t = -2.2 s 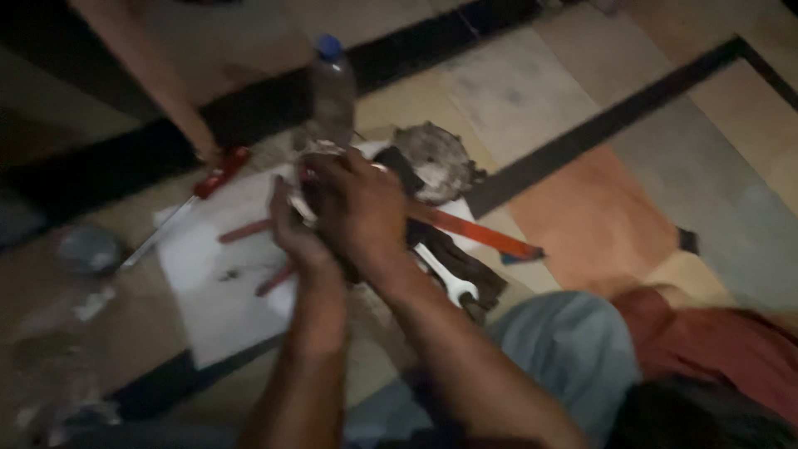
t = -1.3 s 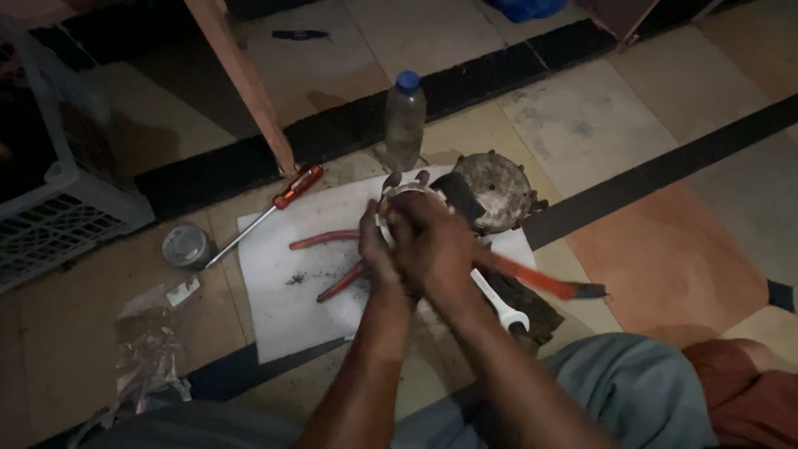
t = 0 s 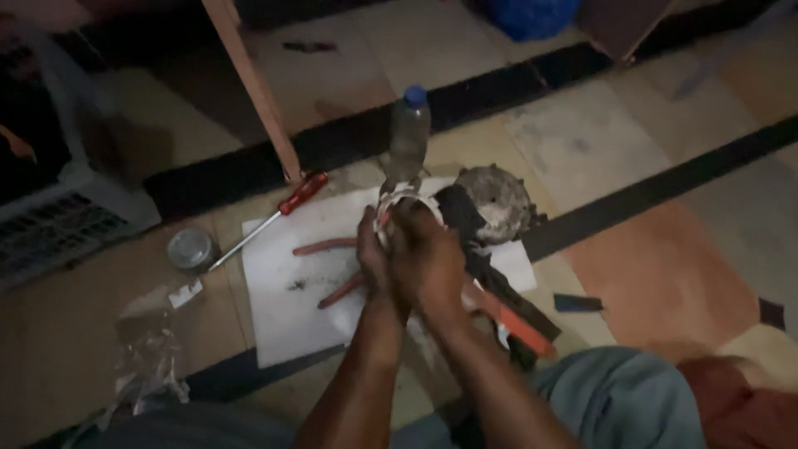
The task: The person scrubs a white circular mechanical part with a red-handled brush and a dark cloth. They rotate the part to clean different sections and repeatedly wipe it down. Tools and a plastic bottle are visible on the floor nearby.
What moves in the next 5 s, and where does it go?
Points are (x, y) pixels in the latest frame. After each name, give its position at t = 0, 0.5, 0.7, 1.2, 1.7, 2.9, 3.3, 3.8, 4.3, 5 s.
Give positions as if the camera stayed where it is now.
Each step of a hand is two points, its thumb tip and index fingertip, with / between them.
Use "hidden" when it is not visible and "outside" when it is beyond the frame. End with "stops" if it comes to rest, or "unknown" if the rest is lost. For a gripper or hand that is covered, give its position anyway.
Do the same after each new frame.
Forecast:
white toothed ring (clutch plate): (410, 226) (415, 222) (419, 219) (412, 218) (407, 220) (417, 217) (413, 216) (423, 216) (425, 209) (428, 220)
long flat red-orange blade tool: (479, 296) (468, 296) (473, 325) (485, 333) hidden hidden (485, 270) (491, 267) (490, 255) (493, 267)
left hand: (372, 208)/(412, 192) (350, 216)/(406, 197) (353, 216)/(415, 191) (359, 208)/(419, 186) (348, 210)/(409, 202) (355, 202)/(410, 188) (353, 201)/(417, 186) (373, 205)/(416, 188) (371, 201)/(417, 190) (374, 198)/(414, 187)
right hand: (393, 217)/(399, 200) (392, 220)/(394, 206) (391, 226)/(396, 209) (392, 231)/(391, 213) (384, 228)/(391, 217) (377, 223)/(388, 218) (394, 222)/(387, 202) (405, 209)/(406, 193) (404, 202)/(402, 189) (408, 208)/(403, 191)

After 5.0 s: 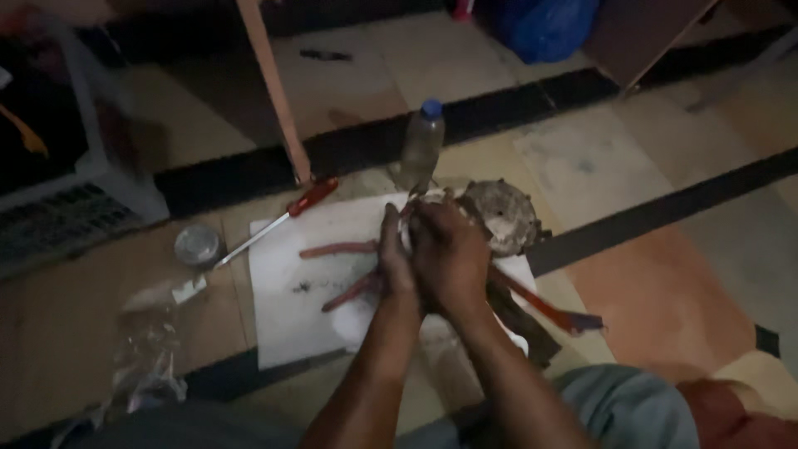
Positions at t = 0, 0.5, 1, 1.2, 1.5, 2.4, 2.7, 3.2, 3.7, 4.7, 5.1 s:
long flat red-orange blade tool: (501, 277) (495, 302) (490, 295) (492, 294) (491, 303) (501, 281) (493, 290) (502, 290) (523, 274) (496, 286) (488, 327)
left hand: (385, 204)/(424, 196) (375, 210)/(431, 200) (372, 203)/(431, 192) (375, 200)/(437, 188) (375, 208)/(435, 197) (380, 218)/(434, 209) (370, 206)/(429, 200) (396, 226)/(425, 199) (383, 208)/(432, 182) (390, 212)/(428, 191) (387, 218)/(422, 201)
right hand: (420, 215)/(417, 198) (420, 222)/(420, 205) (418, 216)/(414, 200) (418, 214)/(415, 195) (419, 220)/(418, 205) (425, 223)/(422, 207) (421, 223)/(416, 208) (434, 207)/(431, 191) (432, 211)/(434, 188) (408, 219)/(409, 203) (410, 219)/(413, 200)

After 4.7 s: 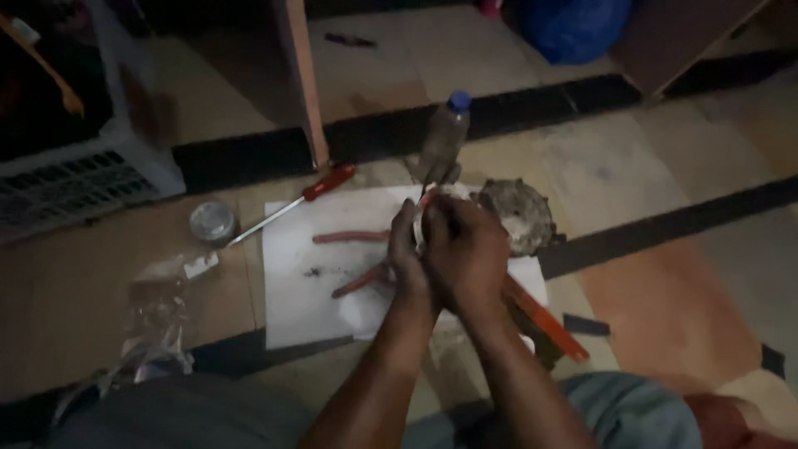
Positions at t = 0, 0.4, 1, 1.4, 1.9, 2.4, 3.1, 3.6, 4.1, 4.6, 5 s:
long flat red-orange blade tool: (511, 287) (501, 327) (506, 331) (508, 299) (512, 305) (518, 280) (512, 296) (517, 289) (508, 298) (513, 297) (519, 286)

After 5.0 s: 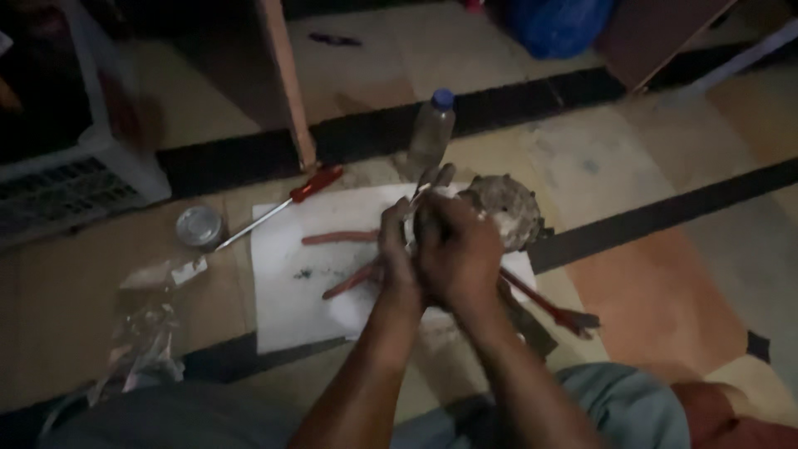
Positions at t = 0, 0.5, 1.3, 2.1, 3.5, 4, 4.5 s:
white toothed ring (clutch plate): (439, 224) (442, 220) (447, 226) (447, 222) (412, 201) (412, 204) (422, 202)
long flat red-orange blade tool: (510, 278) (511, 276) (511, 291) (512, 287) (506, 351) hidden hidden
left hand: (401, 200)/(443, 176) (400, 191)/(448, 166) (407, 193)/(454, 163) (407, 198)/(444, 180) (357, 188)/(406, 163) (364, 176)/(413, 141) (371, 167)/(439, 145)
right hand: (423, 222)/(420, 205) (428, 199)/(428, 181) (431, 211)/(431, 195) (434, 212)/(433, 191) (398, 254)/(399, 228) (392, 247)/(398, 225) (399, 240)/(404, 226)

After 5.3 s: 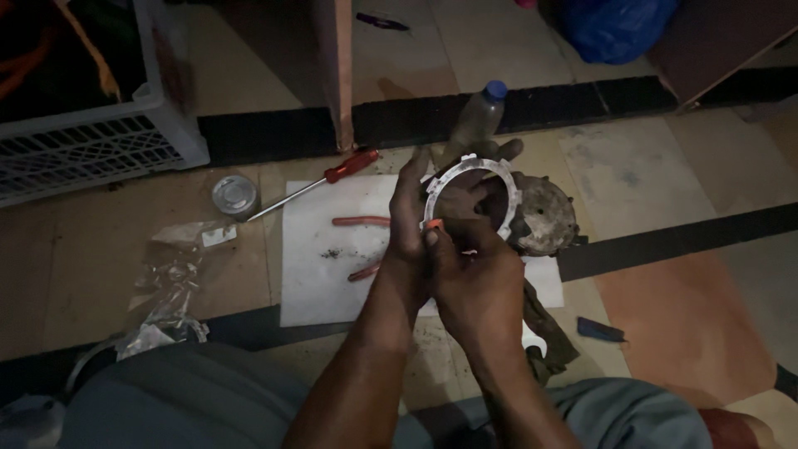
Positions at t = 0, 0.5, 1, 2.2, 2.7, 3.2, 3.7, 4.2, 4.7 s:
white toothed ring (clutch plate): (471, 203) (428, 194) (475, 190) (475, 218) (474, 214) (469, 200) (473, 195) (467, 192) (458, 195)
long flat red-orange blade tool: hidden (579, 305) hidden (568, 204) (547, 228) (535, 232) (536, 233) (539, 237) (532, 242)
left hand: (420, 149)/(494, 148) (375, 143)/(455, 138) (420, 158)/(476, 135) (432, 175)/(483, 176) (431, 186)/(474, 173) (418, 196)/(454, 183) (417, 184)/(469, 174) (411, 175)/(475, 166) (412, 182)/(452, 160)
right hand: (436, 231)/(446, 225) (459, 209)/(454, 176) (452, 194)/(457, 184) (478, 191)/(473, 173) (467, 190)/(467, 174) (451, 192)/(456, 174) (448, 202)/(449, 181) (449, 199)/(451, 179) (442, 208)/(446, 192)

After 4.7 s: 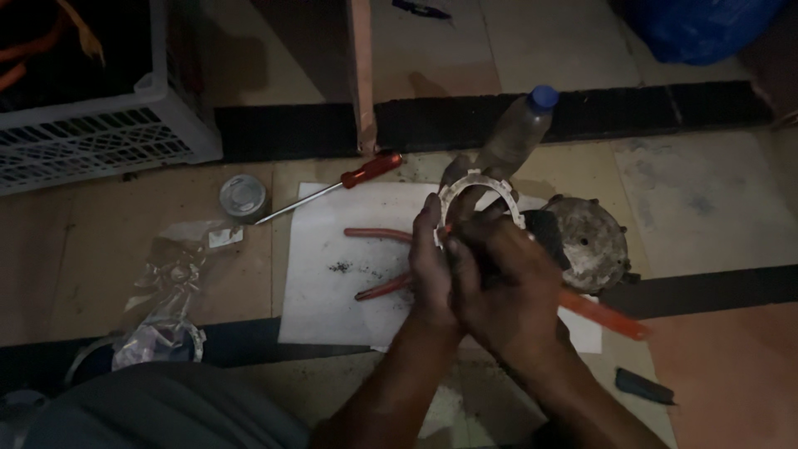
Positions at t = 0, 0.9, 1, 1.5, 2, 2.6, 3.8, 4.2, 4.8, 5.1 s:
long flat red-orange blade tool: (565, 298) (560, 315) (563, 311) (568, 296) (568, 305) (567, 303) (565, 300) (616, 286) (576, 277) (575, 286)
left hand: (426, 203)/(475, 181) (424, 196)/(472, 171) (418, 192)/(481, 174) (428, 190)/(490, 182) (445, 195)/(505, 190) (440, 195)/(504, 195) (426, 179)/(507, 173) (387, 168)/(504, 163) (385, 164)/(481, 174) (391, 160)/(480, 181)
right hand: (456, 242)/(462, 223) (454, 244)/(465, 227) (454, 243)/(464, 225) (462, 230)/(470, 213) (472, 220)/(484, 204) (469, 224)/(481, 211) (463, 233)/(472, 218) (492, 220)/(496, 204) (452, 261)/(448, 243) (449, 256)/(447, 237)

